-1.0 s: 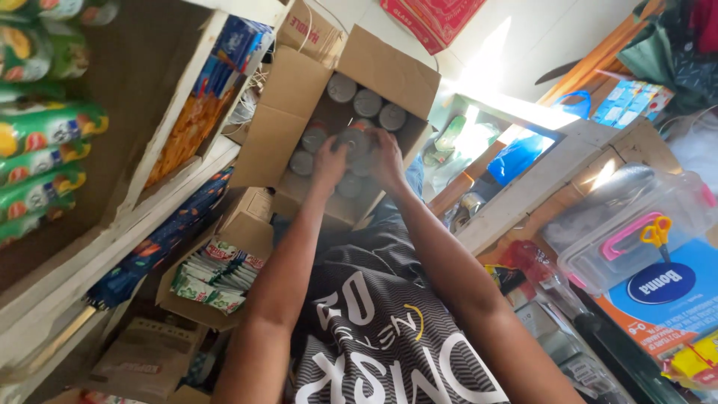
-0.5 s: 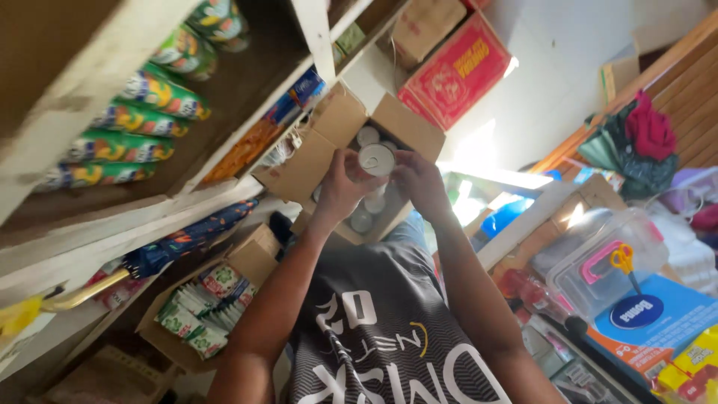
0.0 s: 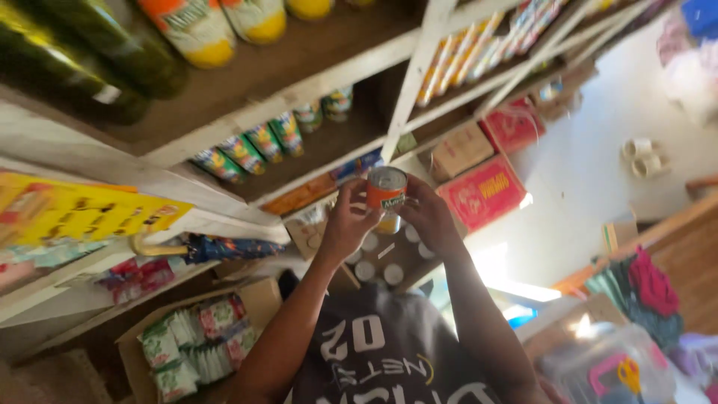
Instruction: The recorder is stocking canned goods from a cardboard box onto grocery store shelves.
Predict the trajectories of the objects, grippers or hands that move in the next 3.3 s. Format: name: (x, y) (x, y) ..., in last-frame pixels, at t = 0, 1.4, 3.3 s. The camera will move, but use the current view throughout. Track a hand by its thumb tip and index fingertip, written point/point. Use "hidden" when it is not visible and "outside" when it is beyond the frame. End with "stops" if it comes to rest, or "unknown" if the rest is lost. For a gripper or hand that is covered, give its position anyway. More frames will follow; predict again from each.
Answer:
stack of two orange and yellow cans: (386, 198) outside hidden
left hand: (382, 211)/(366, 180) (378, 43)/outside (357, 276)/(352, 279)
right hand: (398, 208)/(401, 176) outside (409, 289)/(412, 288)

